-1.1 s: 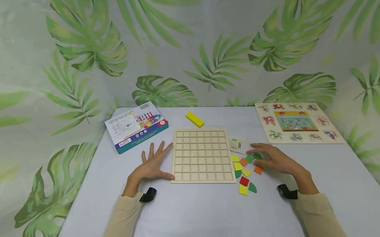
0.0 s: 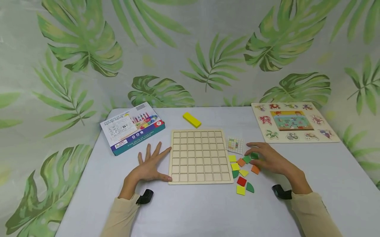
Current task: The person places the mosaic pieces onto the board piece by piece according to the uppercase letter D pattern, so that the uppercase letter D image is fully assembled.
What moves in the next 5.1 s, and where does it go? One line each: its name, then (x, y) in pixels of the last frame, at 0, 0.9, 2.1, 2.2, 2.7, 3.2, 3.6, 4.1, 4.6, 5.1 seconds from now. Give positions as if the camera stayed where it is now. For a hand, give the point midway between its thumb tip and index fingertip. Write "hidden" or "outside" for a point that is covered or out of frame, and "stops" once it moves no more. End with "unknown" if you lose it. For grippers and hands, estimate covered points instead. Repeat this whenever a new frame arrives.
green square tile: (247, 159) (241, 150) (203, 143) (200, 143) (187, 141) (185, 141) stops
right hand: (250, 160) (245, 151) (206, 142) (203, 144) (191, 142) (189, 141) (188, 142) (188, 141) (188, 141) (193, 143)

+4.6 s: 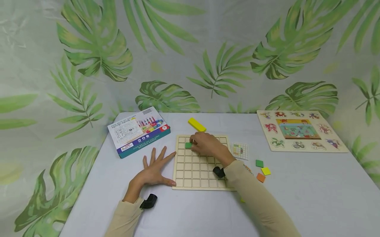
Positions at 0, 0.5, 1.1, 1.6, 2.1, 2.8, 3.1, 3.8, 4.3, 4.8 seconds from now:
right hand: (193, 146) (198, 147) (218, 153) (239, 157) (252, 158) (259, 162) (259, 162) (260, 163) (260, 164) (254, 158)

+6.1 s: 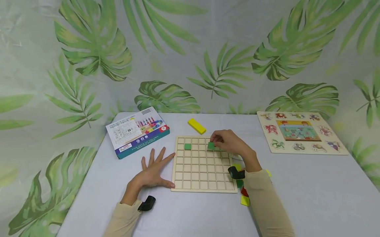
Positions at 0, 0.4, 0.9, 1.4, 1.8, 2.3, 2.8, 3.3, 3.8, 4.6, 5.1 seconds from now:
green square tile: (211, 145) (201, 145) (195, 147) stops
right hand: (214, 143) (205, 142) (198, 145) (198, 146) (198, 146) (201, 147) (211, 155) (228, 166) (240, 174) (240, 168) (240, 167)

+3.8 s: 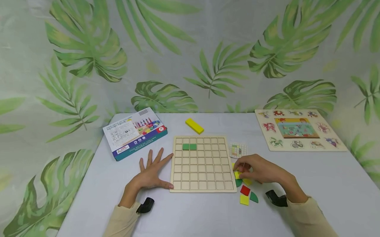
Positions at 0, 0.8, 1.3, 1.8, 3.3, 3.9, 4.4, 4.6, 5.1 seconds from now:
yellow square tile: (236, 167) (236, 167) (236, 167) (237, 168) (224, 153) (209, 147) (200, 148) stops
right hand: (239, 173) (238, 167) (238, 167) (239, 168) (228, 150) (212, 145) (204, 146) stops

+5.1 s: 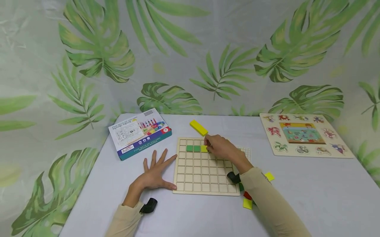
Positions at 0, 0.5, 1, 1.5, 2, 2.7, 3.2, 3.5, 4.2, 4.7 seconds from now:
right hand: (208, 147) (208, 148) (208, 150) (212, 148) (228, 167) (242, 179) stops

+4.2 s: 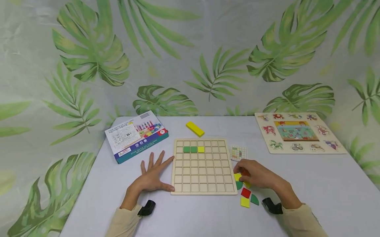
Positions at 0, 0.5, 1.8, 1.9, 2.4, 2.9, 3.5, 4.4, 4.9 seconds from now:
yellow square tile: (238, 177) (238, 177) (215, 162) (211, 161) (192, 156) (187, 156) stops
right hand: (238, 176) (238, 176) (216, 159) (213, 158) (195, 154) (191, 153) (191, 155) (197, 160) (220, 164)

